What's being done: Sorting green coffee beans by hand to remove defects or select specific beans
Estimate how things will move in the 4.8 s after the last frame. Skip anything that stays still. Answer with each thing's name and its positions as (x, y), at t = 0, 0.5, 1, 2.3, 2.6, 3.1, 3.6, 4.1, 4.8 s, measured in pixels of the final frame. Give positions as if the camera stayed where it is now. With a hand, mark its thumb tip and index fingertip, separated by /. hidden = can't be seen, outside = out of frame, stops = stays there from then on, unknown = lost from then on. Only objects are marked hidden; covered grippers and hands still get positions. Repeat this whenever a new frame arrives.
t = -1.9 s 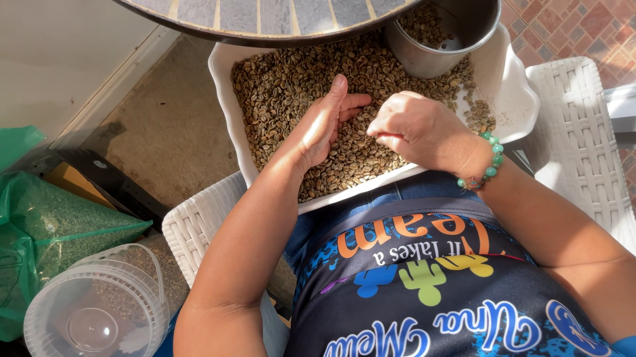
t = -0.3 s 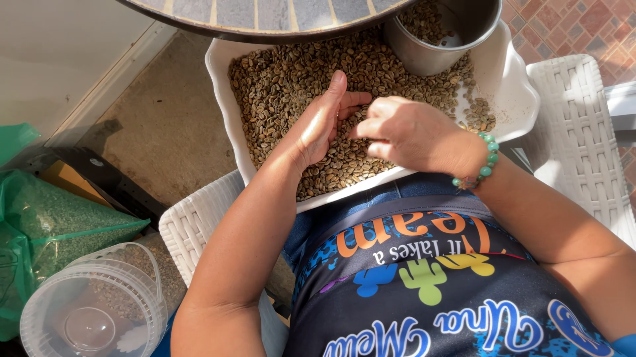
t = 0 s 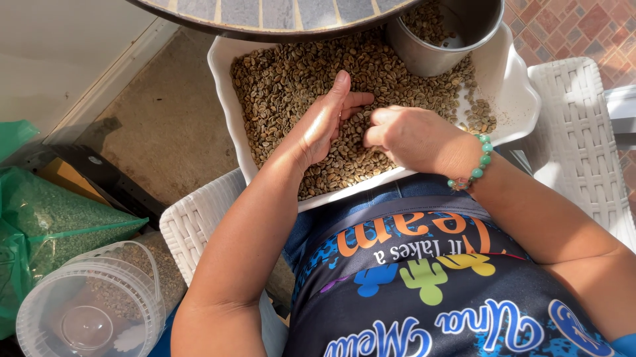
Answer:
left hand: (340, 73)/(373, 95) (343, 70)/(378, 97) (342, 75)/(373, 99) (344, 121)/(325, 139) (331, 94)/(335, 118) (354, 81)/(360, 111) (335, 78)/(354, 109) (337, 80)/(359, 108) (334, 84)/(365, 108)
right hand: (379, 145)/(369, 141) (399, 124)/(396, 119) (360, 166)/(347, 157) (398, 139)/(407, 137) (399, 132)/(409, 135) (402, 130)/(407, 133) (402, 126)/(404, 122) (402, 116)/(401, 114) (369, 144)/(365, 135)

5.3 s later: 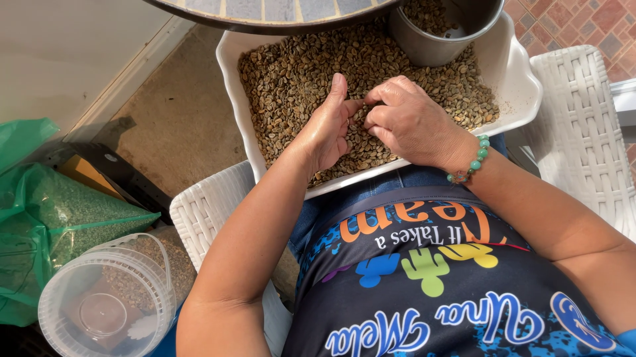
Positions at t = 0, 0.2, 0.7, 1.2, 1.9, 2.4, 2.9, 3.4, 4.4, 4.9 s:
left hand: (335, 74)/(370, 100) (333, 77)/(366, 101) (336, 76)/(356, 98) (336, 75)/(357, 100) (333, 72)/(365, 102) (335, 71)/(373, 101) (332, 75)/(365, 102) stops
right hand: (364, 126)/(373, 128) (361, 123)/(375, 125) (453, 7)/(448, 26) (430, 37)/(424, 42) (388, 114)/(388, 111) (390, 116)/(393, 112) (371, 127)/(373, 127) (381, 117)/(387, 118) (391, 142)/(391, 149) (385, 144)/(384, 144)

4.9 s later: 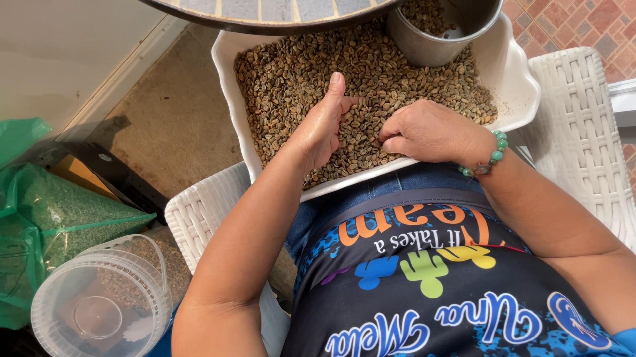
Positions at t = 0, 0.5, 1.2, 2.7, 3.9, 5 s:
left hand: (335, 66)/(364, 98) (348, 69)/(367, 98) (352, 76)/(360, 103) (347, 73)/(357, 100) (346, 66)/(356, 98) (341, 82)/(328, 104)
right hand: (382, 145)/(382, 145) (379, 128)/(387, 134) (372, 112)/(390, 125) (396, 94)/(395, 75) (398, 115)/(379, 106) (394, 134)/(384, 114)

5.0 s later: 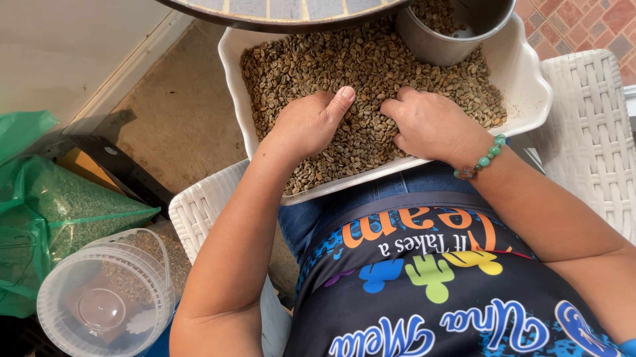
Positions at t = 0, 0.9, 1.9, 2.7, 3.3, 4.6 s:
left hand: (350, 82)/(336, 104) (356, 73)/(353, 100) (351, 71)/(351, 96) (351, 70)/(350, 95) (356, 69)/(356, 96) (367, 92)/(364, 104)
right hand: (402, 134)/(392, 114) (407, 129)/(396, 115) (403, 108)/(388, 96) (394, 123)/(377, 112) (371, 124)/(350, 102) (387, 121)/(382, 125)

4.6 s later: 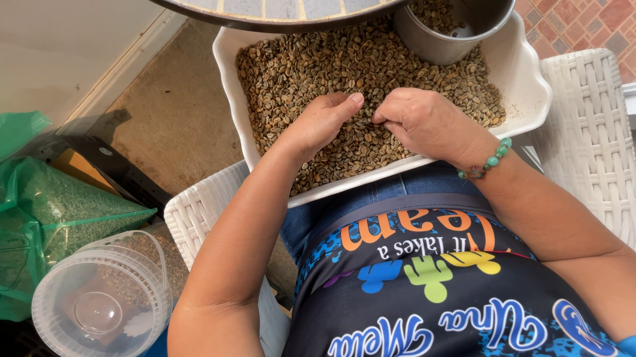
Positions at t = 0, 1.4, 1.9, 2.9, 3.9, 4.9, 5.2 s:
left hand: (364, 91)/(362, 103) (363, 101)/(357, 101) (363, 99)/(356, 100) (362, 99)/(354, 99) (362, 100)/(353, 99) (322, 57)/(364, 86) (317, 57)/(363, 85)
right hand: (384, 120)/(379, 124) (376, 119)/(378, 120) (376, 119)/(376, 120) (379, 122)/(378, 120) (380, 125)/(379, 121) (385, 110)/(382, 111) (386, 109)/(381, 111)

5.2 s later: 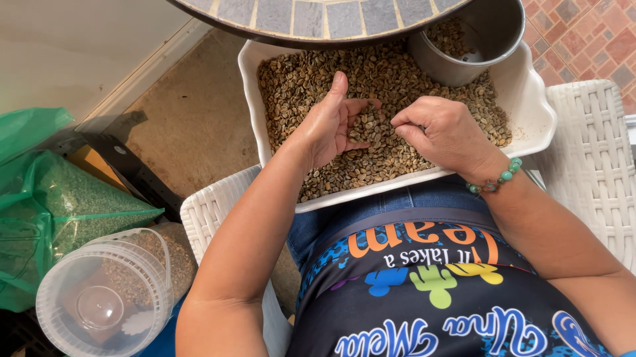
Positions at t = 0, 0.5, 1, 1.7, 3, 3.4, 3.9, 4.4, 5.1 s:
left hand: (336, 72)/(378, 101) (334, 71)/(382, 103) (333, 70)/(385, 104) (333, 71)/(388, 107) (347, 80)/(351, 91) (345, 79)/(371, 110) (345, 80)/(368, 111) (345, 79)/(369, 112) (361, 69)/(397, 108)
right hand: (398, 124)/(394, 125) (398, 123)/(395, 125) (396, 121)/(394, 122) (396, 113)/(394, 115) (403, 113)/(399, 112) (405, 113)/(400, 113) (412, 116)/(397, 117) (410, 119)/(397, 119) (393, 124)/(388, 123)

